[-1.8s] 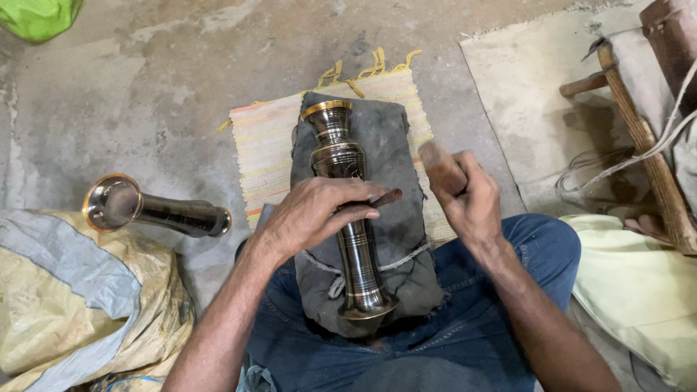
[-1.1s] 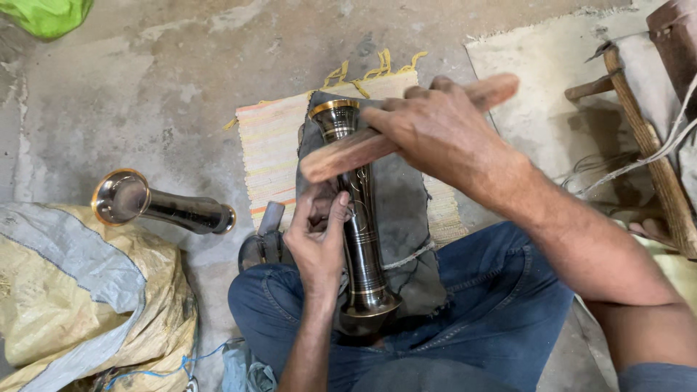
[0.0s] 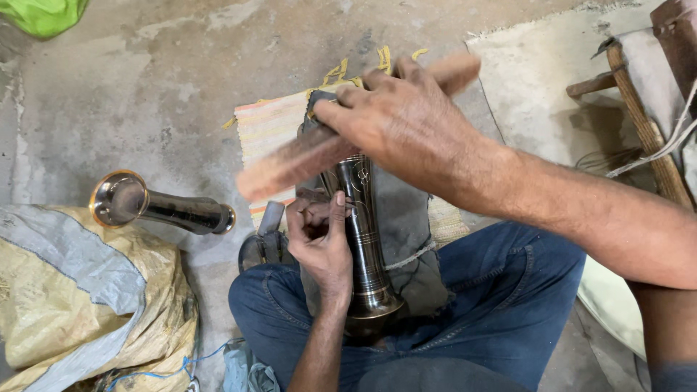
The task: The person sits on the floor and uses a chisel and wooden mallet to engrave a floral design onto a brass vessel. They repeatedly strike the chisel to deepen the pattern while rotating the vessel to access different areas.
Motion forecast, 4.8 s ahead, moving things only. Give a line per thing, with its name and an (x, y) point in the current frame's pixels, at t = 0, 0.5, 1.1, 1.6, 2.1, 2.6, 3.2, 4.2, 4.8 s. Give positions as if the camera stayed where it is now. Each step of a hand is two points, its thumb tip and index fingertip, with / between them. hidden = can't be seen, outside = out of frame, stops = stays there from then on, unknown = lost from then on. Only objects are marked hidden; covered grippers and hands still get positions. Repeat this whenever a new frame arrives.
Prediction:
wooden mallet stick: (359, 126) (406, 123) (434, 148) (471, 167) (437, 183) (431, 175) (476, 167) (359, 117) (379, 127)
small metal chisel: (316, 199) (325, 200) (348, 183) (389, 184) (384, 195) (369, 183) (389, 196) (325, 183) (330, 196)
left hand: (338, 200)/(321, 204) (348, 197)/(333, 191) (372, 195)/(360, 172) (392, 202)/(393, 172) (386, 212)/(390, 186) (371, 203)/(370, 171) (384, 215)/(394, 187) (342, 198)/(327, 178) (347, 205)/(328, 185)
right hand: (357, 134)/(330, 111) (396, 127)/(373, 112) (434, 152)/(429, 123) (443, 177)/(454, 170) (441, 187)/(452, 178) (432, 191)/(436, 149) (454, 170)/(468, 167) (373, 134)/(363, 111) (382, 137)/(357, 109)

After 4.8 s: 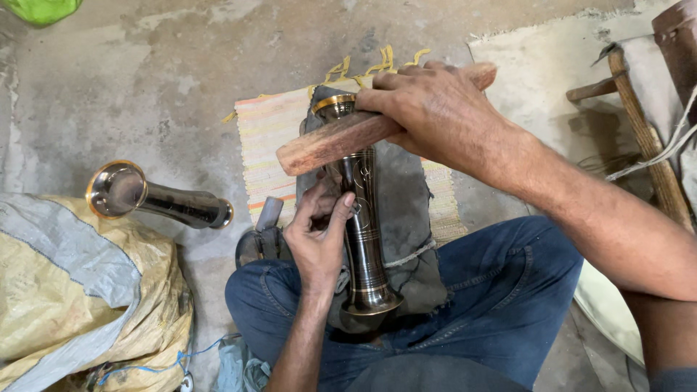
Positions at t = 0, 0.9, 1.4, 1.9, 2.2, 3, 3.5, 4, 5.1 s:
wooden mallet stick: (383, 120) (407, 131) (437, 177) (485, 195) (443, 199) (438, 175) (463, 164) (422, 149) (340, 135)
small metal chisel: (331, 189) (342, 184) (383, 190) (398, 207) (392, 205) (378, 189) (382, 194) (338, 194) (314, 211)
left hand: (348, 199)/(330, 178) (359, 196)/(342, 177) (385, 207)/(384, 177) (389, 222)/(401, 198) (384, 222)/(392, 199) (376, 209)/(381, 180) (376, 212)/(381, 187) (353, 199)/(343, 179) (330, 209)/(317, 207)
right hand: (385, 130)/(362, 101) (411, 143)/(401, 116) (446, 180)/(450, 169) (457, 191)/(463, 189) (449, 194)/(455, 183) (443, 163)/(451, 159) (443, 170)/(463, 160) (422, 150)/(413, 128) (336, 134)/(317, 123)

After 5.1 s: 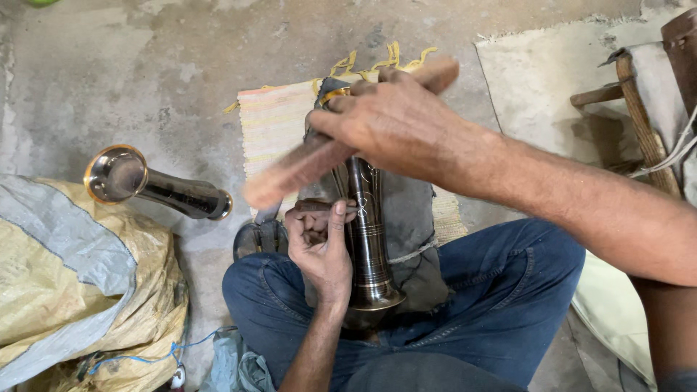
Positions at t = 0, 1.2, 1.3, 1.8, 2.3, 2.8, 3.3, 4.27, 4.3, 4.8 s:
wooden mallet stick: (351, 133) (413, 119) (441, 116) (454, 120) (451, 175) (492, 197) (462, 226) (478, 188) (491, 182) (379, 136)
small metal chisel: (321, 209) (338, 190) (345, 191) (389, 162) (406, 175) (420, 196) (418, 216) (411, 185) (411, 184) (312, 139)
left hand: (337, 207)/(324, 206) (361, 194)/(345, 186) (367, 190)/(350, 188) (392, 185)/(383, 155) (404, 194)/(406, 169) (408, 212)/(420, 189) (404, 225)/(420, 212) (403, 202)/(413, 179) (402, 202)/(412, 179) (326, 156)/(319, 131)
right hand: (347, 132)/(327, 120) (417, 132)/(402, 100) (434, 116)/(420, 102) (446, 152)/(459, 136) (447, 179)/(460, 169) (464, 194)/(471, 196) (450, 202)/(466, 205) (461, 184)/(471, 181) (464, 181)/(474, 180) (362, 175)/(397, 113)

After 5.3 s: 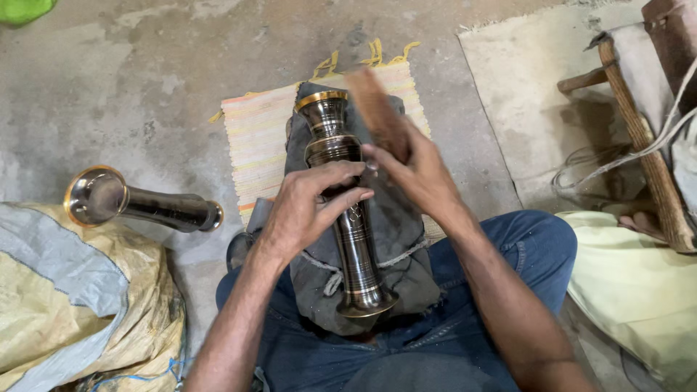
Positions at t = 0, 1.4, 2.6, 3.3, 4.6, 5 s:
wooden mallet stick: (381, 118) (433, 172) (378, 105) (331, 117) (415, 89) (423, 130)
small metal chisel: (357, 176) (380, 176) (314, 204) (290, 204) (318, 142) (369, 135)
left hand: (370, 195)/(367, 166) (378, 195)/(381, 167) (332, 196)/(322, 192) (305, 201)/(293, 205) (340, 151)/(319, 135) (375, 154)/(372, 126)
right hand: (370, 159)/(383, 133) (444, 176)/(453, 164) (364, 117)/(339, 102) (332, 173)/(340, 81) (408, 102)/(407, 69) (437, 151)/(448, 129)

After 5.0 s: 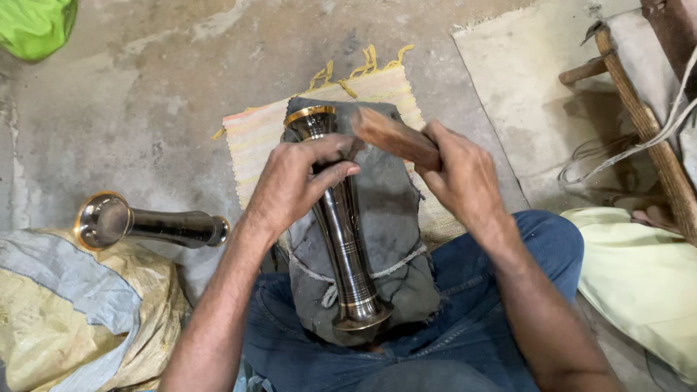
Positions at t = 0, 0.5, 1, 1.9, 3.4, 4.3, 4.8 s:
wooden mallet stick: (405, 142) (437, 143) (401, 118) (353, 98) (397, 93) (433, 152) (458, 145)
small metal chisel: (348, 152) (367, 150) (346, 144) (291, 182) (346, 128) (381, 149) (365, 132)
left hand: (355, 171)/(351, 143) (361, 174)/(367, 144) (350, 166)/(346, 135) (307, 166)/(297, 177) (356, 152)/(342, 126) (376, 168)/(379, 140) (365, 157)/(363, 126)
right hand: (421, 161)/(430, 139) (425, 167)/(437, 159) (422, 135)/(424, 123) (339, 95)/(329, 87) (416, 112)/(425, 90) (426, 160)/(436, 150) (434, 162)/(451, 145)

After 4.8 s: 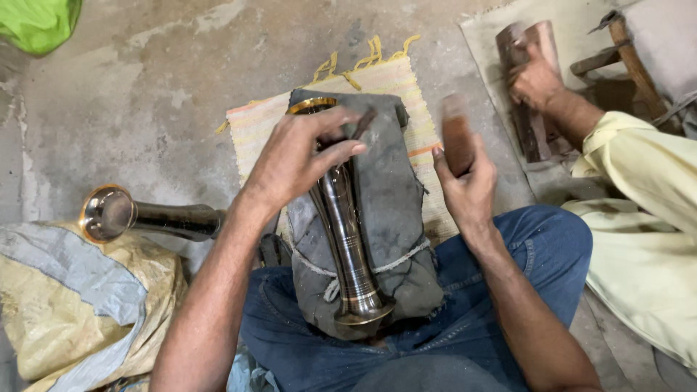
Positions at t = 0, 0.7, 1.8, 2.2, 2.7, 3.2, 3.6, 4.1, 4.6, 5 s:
wooden mallet stick: (457, 139) (429, 152) (383, 81) (375, 81) (393, 81) (384, 84) (423, 109) (448, 123) (427, 172) (451, 149)
small metal chisel: (360, 126) (377, 150) (297, 141) (305, 145) (304, 151) (318, 140) (357, 137) (369, 148) (375, 166) (356, 136)
left hand: (360, 152)/(359, 120) (365, 167)/(373, 143) (322, 150)/(308, 135) (323, 158)/(303, 138) (326, 158)/(303, 135) (333, 156)/(316, 135) (354, 164)/(348, 134) (364, 169)/(365, 142) (365, 182)/(375, 159) (354, 163)/(353, 128)
right hand: (433, 157)/(450, 139) (424, 156)/(437, 148) (380, 84)/(371, 58) (380, 92)/(373, 61) (376, 89)/(373, 67) (397, 101)/(392, 80) (411, 138)/(428, 127) (417, 146)/(430, 134) (425, 168)/(435, 163) (428, 156)/(446, 146)

